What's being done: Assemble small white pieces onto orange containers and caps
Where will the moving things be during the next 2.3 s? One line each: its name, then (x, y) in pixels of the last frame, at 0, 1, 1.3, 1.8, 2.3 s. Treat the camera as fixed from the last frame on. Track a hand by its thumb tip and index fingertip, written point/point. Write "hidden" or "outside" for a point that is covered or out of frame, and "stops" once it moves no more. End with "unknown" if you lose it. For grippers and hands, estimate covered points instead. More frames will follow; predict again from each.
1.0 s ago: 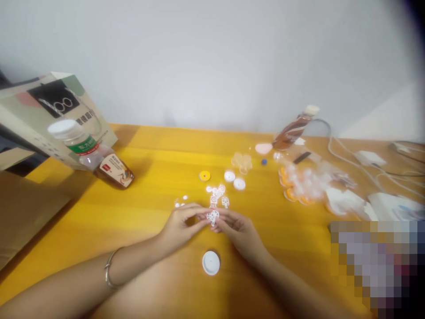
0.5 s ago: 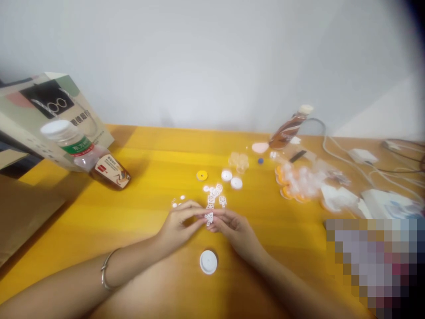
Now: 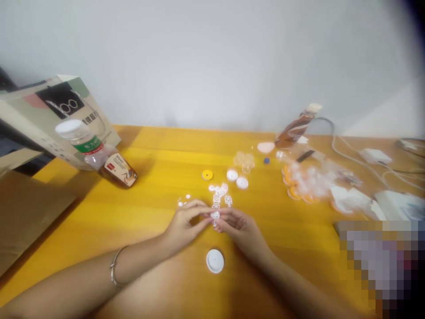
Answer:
round white cap: (215, 261) (211, 223) (212, 220) stops
small white patterned piece: (216, 215) (226, 216) (226, 217) (218, 221) (218, 221)
left hand: (211, 218)/(218, 209) (216, 234)/(217, 218) (216, 229)/(217, 214) (214, 225)/(218, 214) (218, 224)/(219, 216)
right hand: (217, 221)/(214, 215) (227, 211)/(226, 208) (225, 213)/(225, 212) (220, 226)/(214, 219) (222, 224)/(215, 216)

